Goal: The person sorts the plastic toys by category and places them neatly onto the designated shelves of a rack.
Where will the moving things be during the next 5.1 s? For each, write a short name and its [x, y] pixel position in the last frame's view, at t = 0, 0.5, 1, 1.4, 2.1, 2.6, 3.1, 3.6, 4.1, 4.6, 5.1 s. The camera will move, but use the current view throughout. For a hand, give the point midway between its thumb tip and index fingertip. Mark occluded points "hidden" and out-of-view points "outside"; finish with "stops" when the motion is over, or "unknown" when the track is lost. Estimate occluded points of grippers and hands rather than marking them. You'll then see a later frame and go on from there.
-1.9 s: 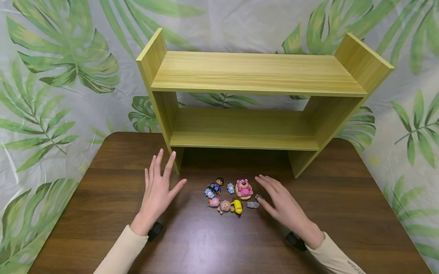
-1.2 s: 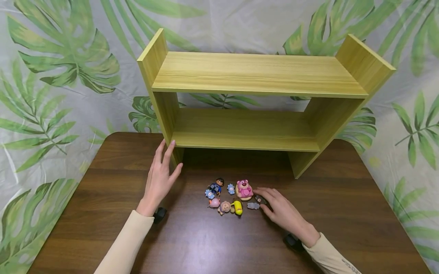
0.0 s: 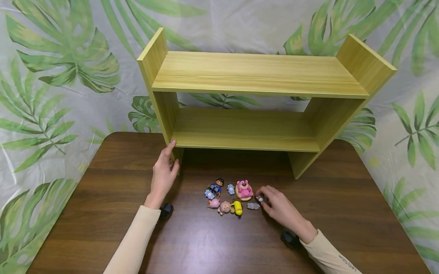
small gray animal figurine: [260, 198] [254, 188] [241, 181] [231, 169] [216, 148] [205, 138] [194, 132] [186, 131] stops
right hand: [261, 198] [255, 188] [242, 180] [232, 169] [217, 148] [206, 138] [195, 133] [187, 131] [186, 131] [195, 131] [216, 137]

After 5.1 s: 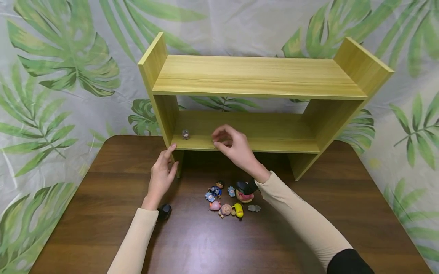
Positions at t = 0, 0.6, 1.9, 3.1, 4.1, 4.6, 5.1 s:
small gray animal figurine: [254, 208] [254, 208] [253, 208] [253, 203] [246, 182] [239, 169] [233, 157]
right hand: [216, 139] [237, 158] [253, 204] [253, 202] [246, 182] [239, 170] [234, 157]

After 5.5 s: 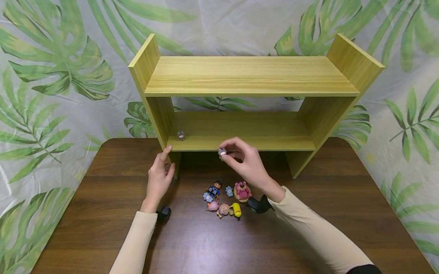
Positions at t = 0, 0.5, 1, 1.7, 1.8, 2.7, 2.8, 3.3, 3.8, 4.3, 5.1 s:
small gray animal figurine: [222, 152] [217, 145] [213, 138] [207, 133] stops
right hand: [224, 152] [218, 145] [214, 139] [209, 133] [208, 132] [207, 133] [208, 132] [222, 134] [239, 141] [251, 149] [250, 170]

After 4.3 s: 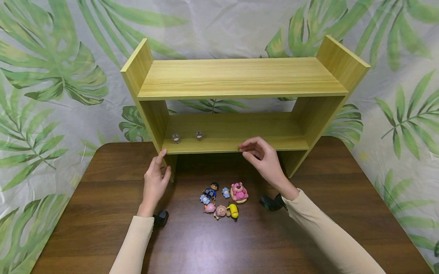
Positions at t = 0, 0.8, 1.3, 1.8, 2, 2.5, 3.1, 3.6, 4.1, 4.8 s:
pink bear toy on round base: [239, 193] [239, 193] [239, 193] [238, 192] [238, 193] [237, 193] [238, 193] [239, 192] [239, 187] [239, 177]
right hand: [245, 149] [245, 171] [243, 183] [238, 191] [238, 193] [237, 193] [237, 192] [238, 191] [237, 186] [237, 176]

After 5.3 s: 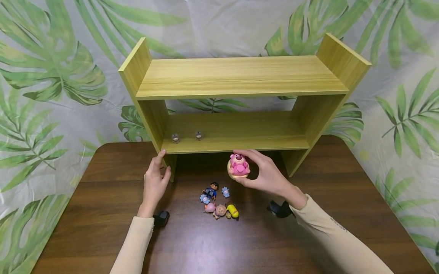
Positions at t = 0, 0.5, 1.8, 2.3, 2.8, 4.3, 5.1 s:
pink bear toy on round base: [239, 167] [237, 156] [230, 136] [229, 134] stops
right hand: [238, 165] [237, 155] [229, 135] [228, 132] [228, 130] [239, 142] [235, 167]

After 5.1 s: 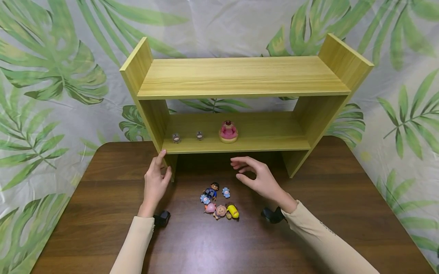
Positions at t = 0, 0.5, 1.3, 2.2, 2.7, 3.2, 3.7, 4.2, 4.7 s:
yellow toy figure: [233, 212] [233, 212] [232, 211] [234, 210] [237, 205] [238, 200] [238, 198] [240, 200] [241, 193]
right hand: [236, 168] [235, 187] [232, 208] [233, 208] [237, 204] [240, 199] [237, 197] [240, 199] [242, 192]

